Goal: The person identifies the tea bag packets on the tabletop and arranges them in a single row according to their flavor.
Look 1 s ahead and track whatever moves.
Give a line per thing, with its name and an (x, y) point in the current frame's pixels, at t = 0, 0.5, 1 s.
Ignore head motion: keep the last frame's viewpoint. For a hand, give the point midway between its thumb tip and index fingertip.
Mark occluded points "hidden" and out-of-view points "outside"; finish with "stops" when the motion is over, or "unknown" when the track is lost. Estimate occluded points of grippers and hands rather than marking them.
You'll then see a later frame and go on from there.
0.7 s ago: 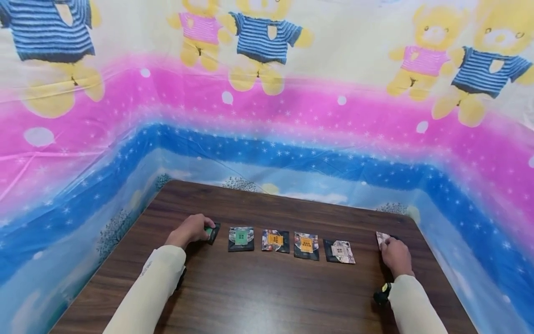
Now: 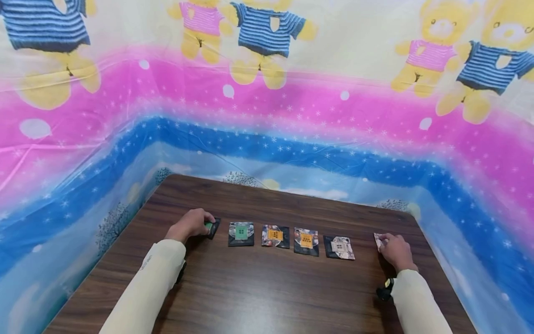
pale pink and white patterned tea bag packet: (381, 242) (377, 246) (371, 248)
right hand: (371, 238) (366, 242) (360, 245)

